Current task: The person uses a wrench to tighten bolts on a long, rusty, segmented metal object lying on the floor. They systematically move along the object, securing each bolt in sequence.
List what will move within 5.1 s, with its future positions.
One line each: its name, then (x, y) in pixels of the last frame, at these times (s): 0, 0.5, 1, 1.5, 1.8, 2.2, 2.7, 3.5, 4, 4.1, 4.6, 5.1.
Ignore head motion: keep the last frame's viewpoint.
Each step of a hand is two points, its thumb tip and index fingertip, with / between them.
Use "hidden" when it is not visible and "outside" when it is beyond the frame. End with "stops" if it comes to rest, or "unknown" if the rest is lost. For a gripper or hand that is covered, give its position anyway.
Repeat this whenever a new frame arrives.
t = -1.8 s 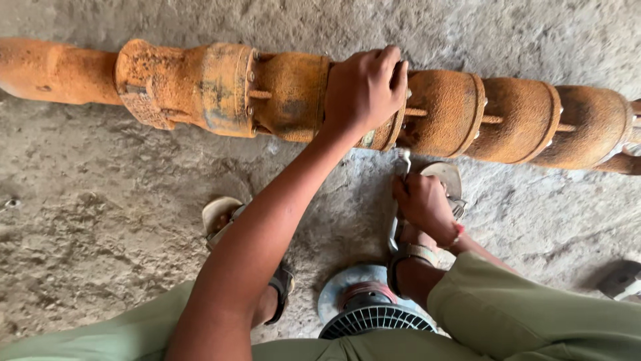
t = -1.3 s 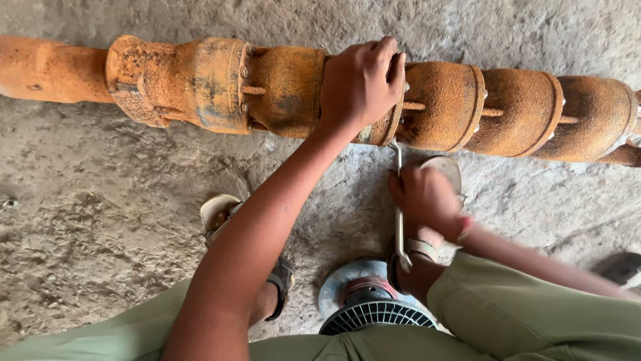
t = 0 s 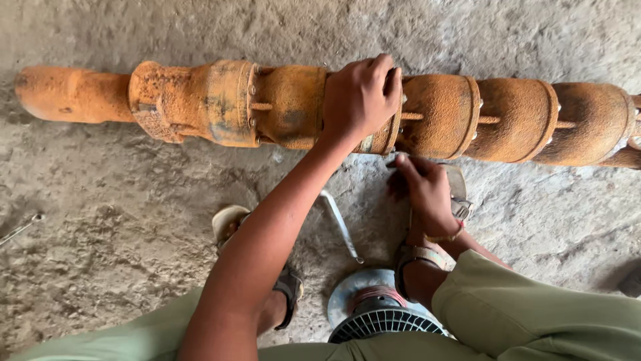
silver offset ring wrench: (340, 225) (340, 225) (340, 225) (340, 225) (340, 225) (340, 225) (340, 225) (340, 225) (314, 216) (317, 205) (401, 216) (425, 176)
left hand: (397, 67)/(384, 77) (397, 67)/(388, 73) (398, 63)/(387, 73) (398, 64)/(385, 76) (397, 64)/(387, 67) (395, 65)/(385, 69) (396, 63)/(383, 75) (396, 60)/(386, 65) (398, 60)/(387, 65) (399, 61)/(387, 67) (399, 63)/(387, 67) (399, 62)/(388, 62)
right hand: (401, 159)/(391, 172) (397, 150)/(394, 151) (394, 152)/(394, 145) (395, 154)/(396, 147) (396, 152)/(402, 153) (396, 151)/(395, 150) (398, 146)/(399, 149) (364, 203)/(362, 198) (320, 217)/(323, 204) (333, 211)/(328, 196) (408, 174)/(409, 176) (415, 155)/(427, 154)

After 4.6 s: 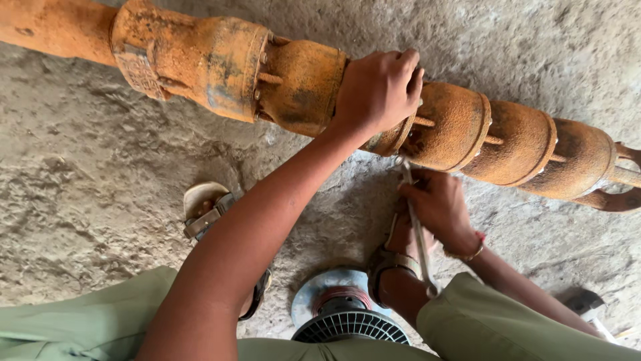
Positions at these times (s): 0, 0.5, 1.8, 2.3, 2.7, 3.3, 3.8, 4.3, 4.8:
silver offset ring wrench: (418, 229) (445, 193) (442, 214) (451, 170) (383, 201) (395, 213) (447, 184) (383, 187) (392, 202)
right hand: (404, 185)/(403, 186) (413, 166)/(423, 168) (412, 182)/(414, 200) (421, 166)/(416, 176) (380, 186)/(387, 201) (391, 191)/(395, 188) (408, 169)/(410, 182) (375, 181)/(376, 192) (387, 183)/(397, 201)

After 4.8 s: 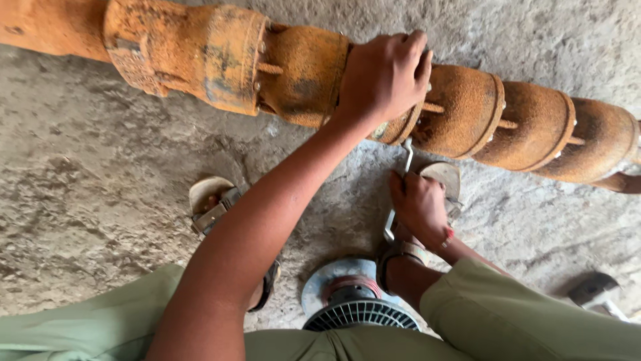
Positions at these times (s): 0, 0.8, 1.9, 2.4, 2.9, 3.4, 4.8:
silver offset ring wrench: (399, 191) (347, 198) stops
right hand: (393, 171)/(404, 189) (353, 204)/(361, 203) (408, 146)/(407, 139) (410, 149)/(409, 139) (405, 148)/(408, 137) stops

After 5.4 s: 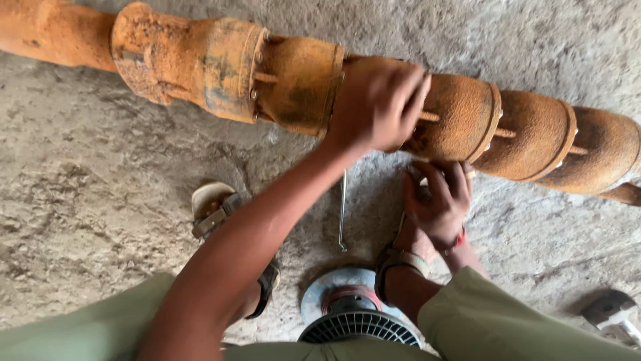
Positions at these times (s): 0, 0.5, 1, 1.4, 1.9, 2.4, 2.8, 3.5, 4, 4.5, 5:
silver offset ring wrench: (344, 206) (344, 206) (407, 200) (523, 239) (526, 177) (534, 49) (535, 52) (524, 38) (516, 47) (511, 55) (423, 179)
left hand: (431, 81)/(421, 89) (365, 169)/(358, 189) (459, 66)/(430, 96) (477, 69)/(456, 77) (380, 45)/(372, 60) (399, 55)/(391, 67) (431, 99)/(441, 86) (436, 101)/(429, 98) (436, 108)/(426, 108) (438, 108)/(438, 96) (426, 105)/(426, 115)
right hand: (410, 170)/(418, 162) (363, 187)/(371, 180) (396, 214)/(394, 198) (497, 183)/(497, 202) (483, 141)/(478, 133) (458, 95)/(495, 92) (458, 91)/(468, 92) outside outside (471, 270)/(407, 255) (436, 161)/(430, 160)

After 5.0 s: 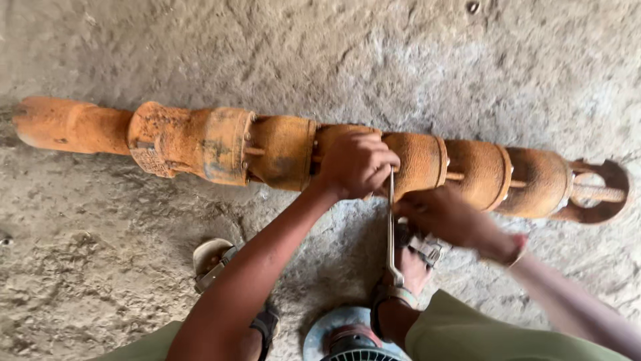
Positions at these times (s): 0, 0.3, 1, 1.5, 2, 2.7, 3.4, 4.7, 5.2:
silver offset ring wrench: (391, 223) (391, 217) (463, 108) (406, 87) (394, 215) (427, 89) (455, 196) (399, 214) (464, 104)
left hand: (386, 160)/(389, 168) (380, 143)/(385, 147) (378, 134)/(381, 136) (367, 125)/(369, 124) (368, 127)/(370, 130) (371, 127)/(371, 131) (365, 125)/(369, 125) (368, 123)/(369, 126) (371, 123)/(371, 128)
right hand: (400, 205)/(397, 204) (401, 237)/(388, 207) (445, 93)/(440, 123) (393, 70)/(401, 91) (394, 222)/(391, 213) (422, 79)/(419, 105) (432, 199)/(429, 201) (392, 220)/(391, 224) (453, 87)/(454, 117)

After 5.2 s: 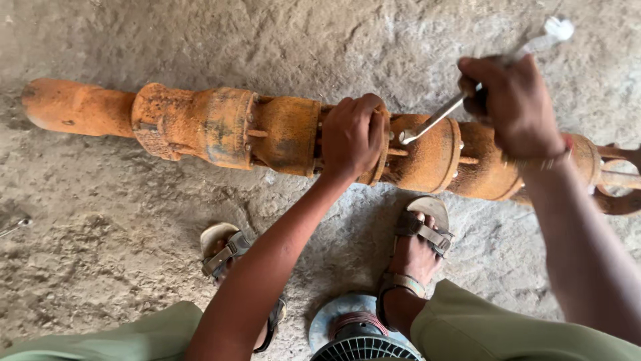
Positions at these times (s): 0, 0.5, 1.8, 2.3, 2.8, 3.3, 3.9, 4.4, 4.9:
silver offset ring wrench: (481, 82) (424, 76) (403, 77) (404, 209) (496, 183) (432, 203) (427, 196) stops
left hand: (379, 105)/(379, 111) (377, 108)/(377, 113) (378, 109)/(380, 116) (379, 108)/(376, 111) (393, 127)/(389, 120) (384, 137)/(383, 127) (377, 135)/(381, 134) (377, 134)/(380, 142) (369, 142)/(371, 148)
right hand: (469, 64)/(468, 97) (417, 59)/(422, 93) (384, 50)/(397, 77) (390, 223)/(394, 219) (482, 185)/(487, 201) (409, 226)/(411, 217) (388, 226)/(398, 204) (391, 221)/(396, 205) (389, 220)/(395, 205)

